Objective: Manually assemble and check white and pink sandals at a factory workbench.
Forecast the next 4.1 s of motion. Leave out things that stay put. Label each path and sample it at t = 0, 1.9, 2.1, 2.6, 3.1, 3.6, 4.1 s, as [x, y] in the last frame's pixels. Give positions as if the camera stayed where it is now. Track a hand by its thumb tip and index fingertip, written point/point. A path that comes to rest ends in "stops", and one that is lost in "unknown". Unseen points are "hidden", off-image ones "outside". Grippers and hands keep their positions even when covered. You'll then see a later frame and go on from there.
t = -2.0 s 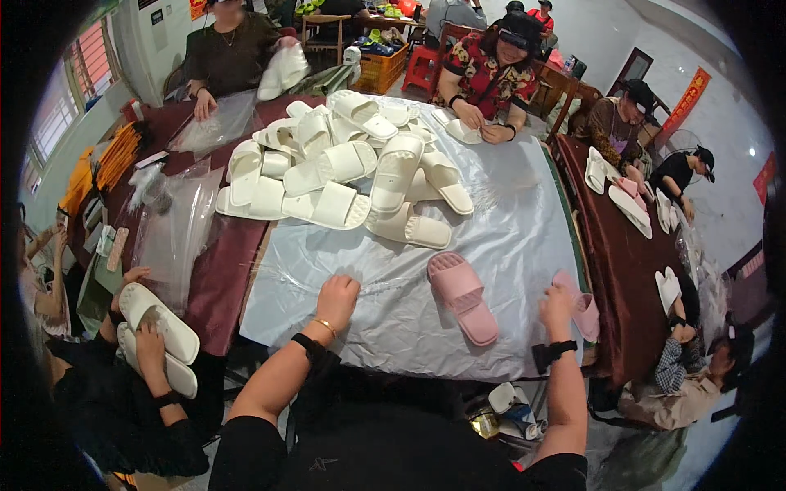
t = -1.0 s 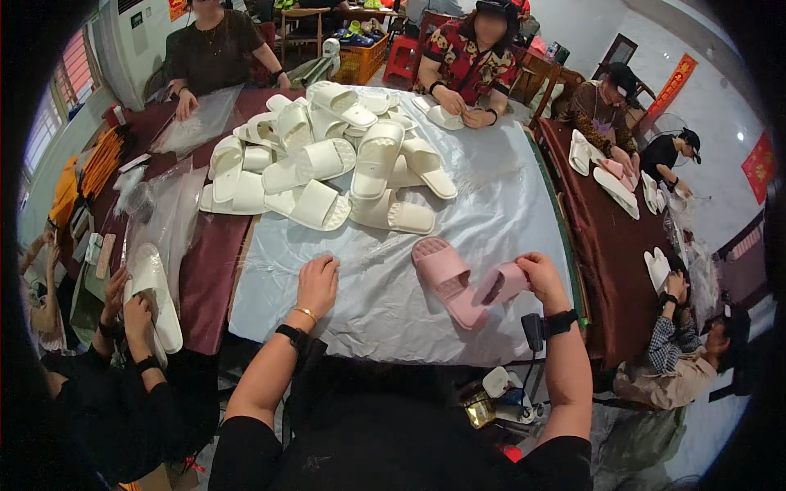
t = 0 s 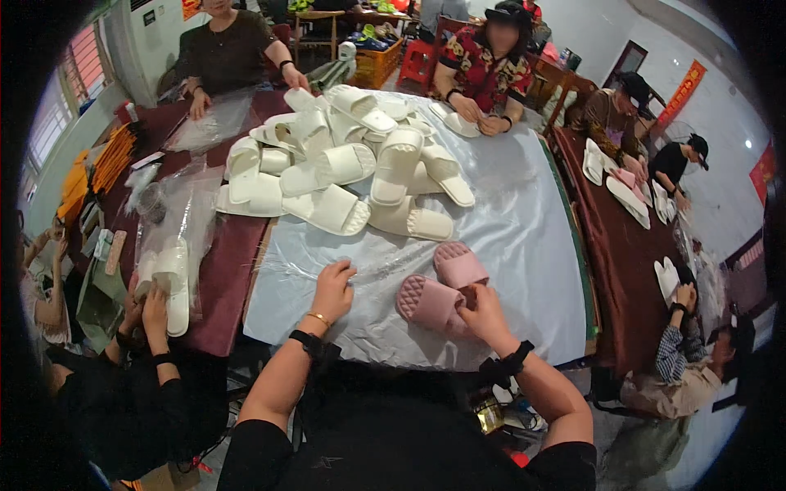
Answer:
pink sandal: [462, 270] [462, 270] [462, 270] [465, 290] [450, 309] stops
thin clear plastic tie: hidden [393, 266] [389, 265] [414, 277] [442, 291] [472, 305] [454, 315]
left hand: [346, 286]/[354, 272] [381, 275]/[383, 269] [378, 278]/[379, 271] [361, 271]/[362, 263] [354, 256]/[352, 245] [445, 319]/[448, 307] [447, 323]/[441, 321]
right hand: [462, 303]/[473, 286] [403, 280]/[404, 266] [408, 278]/[410, 278] [470, 253]/[464, 252] [553, 269]/[549, 266] [507, 299]/[502, 299] [457, 323]/[457, 307]

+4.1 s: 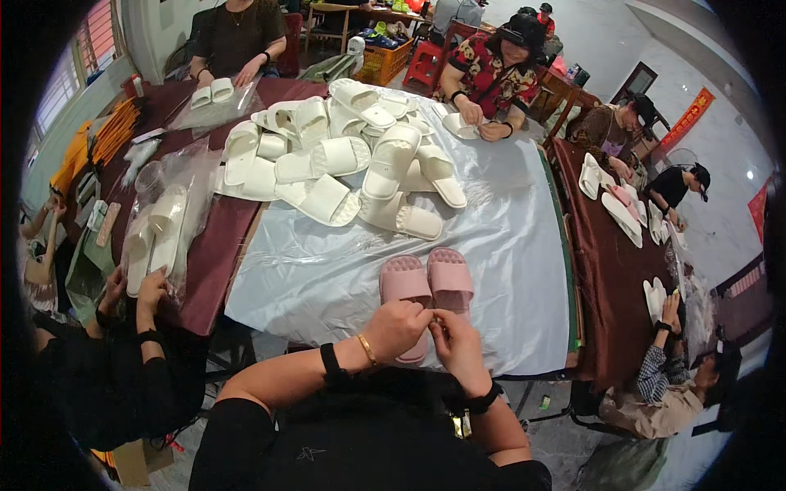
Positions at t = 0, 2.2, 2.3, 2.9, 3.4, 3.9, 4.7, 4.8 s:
pink sandal: [405, 295] [405, 295] [405, 295] [405, 295] [405, 295] [405, 295] [385, 310] [389, 306]
thin clear plastic tie: [434, 315] [493, 304] [492, 306] [450, 362] [459, 348] [412, 330] [401, 319] [402, 312]
left hand: [426, 323]/[421, 320] [363, 302]/[361, 282] [363, 303]/[362, 286] [361, 321]/[362, 311] [350, 296]/[351, 286] [358, 294]/[358, 287] [384, 265]/[369, 258] [382, 260]/[370, 252]
right hand: [437, 324]/[438, 308] [507, 309]/[495, 303] [512, 311]/[499, 304] [466, 361]/[457, 356] [478, 351]/[473, 342] [427, 339]/[421, 330] [407, 327]/[401, 318] [409, 321]/[402, 313]

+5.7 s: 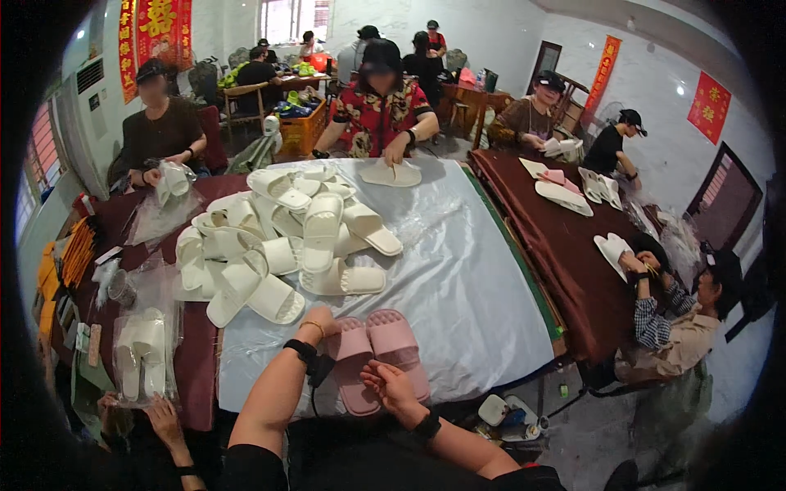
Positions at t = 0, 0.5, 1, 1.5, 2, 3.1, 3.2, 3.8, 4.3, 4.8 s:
pink sandal: [354, 362] [356, 361] [355, 365] [354, 365] [369, 387] stops
thin clear plastic tie: [371, 362] [371, 361] [368, 366] [366, 371] hidden hidden hidden [377, 317] [373, 321] [377, 323]
left hand: [339, 330]/[329, 325] [335, 327]/[325, 320] [333, 334]/[320, 329] [335, 324]/[332, 321] [384, 322]/[385, 317] [399, 337]/[397, 337] [398, 334]/[399, 335] [374, 322]/[375, 322] stops
right hand: [379, 365]/[369, 363] [381, 363]/[371, 361] [381, 366]/[371, 365] [375, 368]/[363, 373] [402, 349]/[398, 356] [392, 365]/[390, 371] [394, 369]/[391, 375] [385, 325]/[383, 311] [379, 322]/[377, 320] [382, 321]/[380, 324]

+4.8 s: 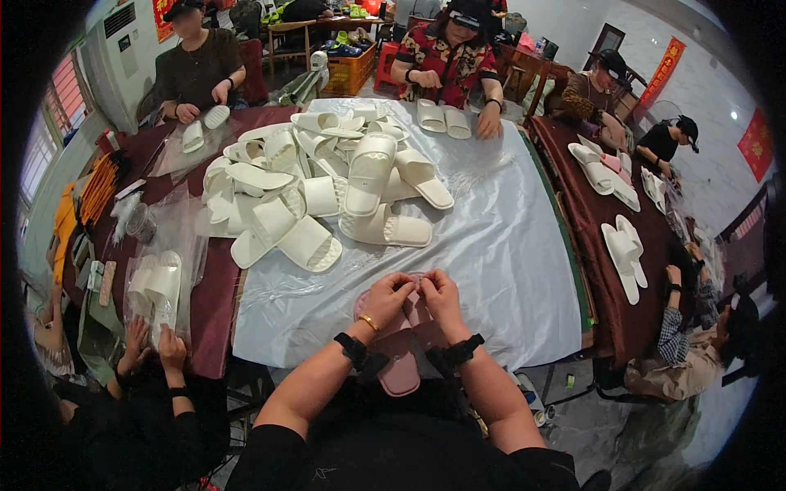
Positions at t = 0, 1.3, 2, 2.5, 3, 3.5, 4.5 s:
pink sandal: [424, 319] [427, 319] [433, 321] [434, 323] [431, 316] [436, 311] [434, 300]
left hand: [412, 284]/[413, 284] [418, 288]/[419, 286] [422, 289]/[422, 282] [426, 294]/[426, 285] [416, 289]/[412, 277] [353, 291]/[346, 269] [348, 294]/[350, 281]
right hand: [424, 279]/[421, 281] [424, 286]/[424, 290] [425, 280]/[426, 285] [426, 285]/[429, 286] [428, 284]/[429, 286] [427, 341]/[443, 329] [419, 324]/[425, 320]

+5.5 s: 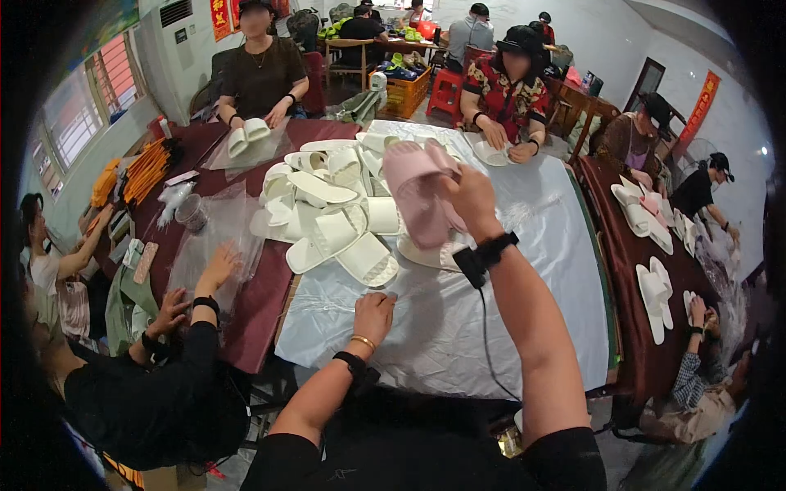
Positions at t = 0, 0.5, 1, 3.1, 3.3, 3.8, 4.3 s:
pink sandal: [415, 196] [392, 211] stops
pink sandal: [445, 180] [417, 176] stops
white sandal: [650, 302] [650, 302] [654, 292] [474, 347] [466, 347] [454, 353] [444, 353]
white sandal: [662, 290] [662, 290] [667, 287] [518, 326] [511, 324] [496, 327] [489, 340]
left hand: [392, 307]/[395, 300] [385, 304]/[385, 299] [378, 304]/[381, 297] [403, 309]/[404, 306] [401, 286]/[401, 283] [453, 341]/[455, 337] [434, 323]/[435, 321]
right hand: [446, 177]/[453, 176] [506, 313]/[505, 313] [655, 313]/[659, 312] [500, 341]/[508, 336] [486, 339]/[492, 333] [500, 324]/[508, 297] [492, 344]/[497, 316]

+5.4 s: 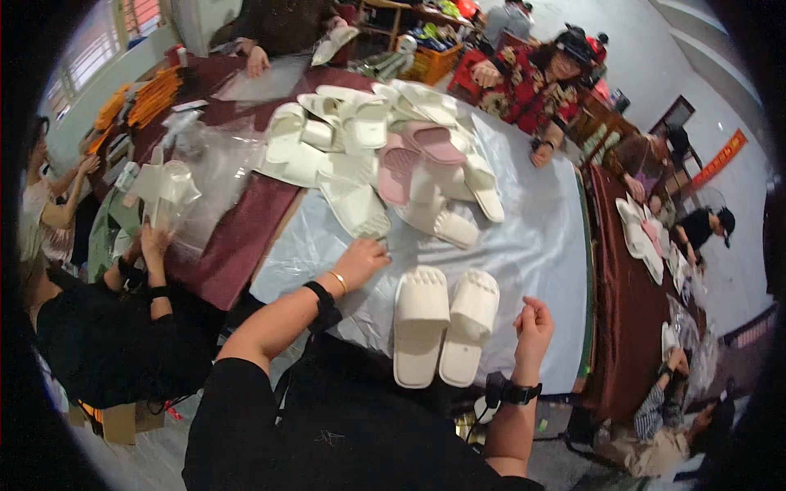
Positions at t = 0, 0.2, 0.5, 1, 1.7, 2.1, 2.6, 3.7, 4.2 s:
left hand: [380, 268]/[386, 265] [386, 272]/[393, 265] [394, 288]/[400, 279] [397, 293]/[401, 286] [394, 293]/[399, 285] [403, 283]/[407, 272] [427, 283]/[415, 277] [408, 256]/[400, 256] [420, 271]/[417, 270]
right hand: [525, 307]/[521, 300] [529, 323]/[526, 315] [495, 374]/[492, 363] [468, 409]/[466, 396] [479, 401]/[479, 388] [448, 359]/[449, 347] [446, 345]/[447, 331] [439, 340]/[445, 325] [439, 341]/[445, 326]

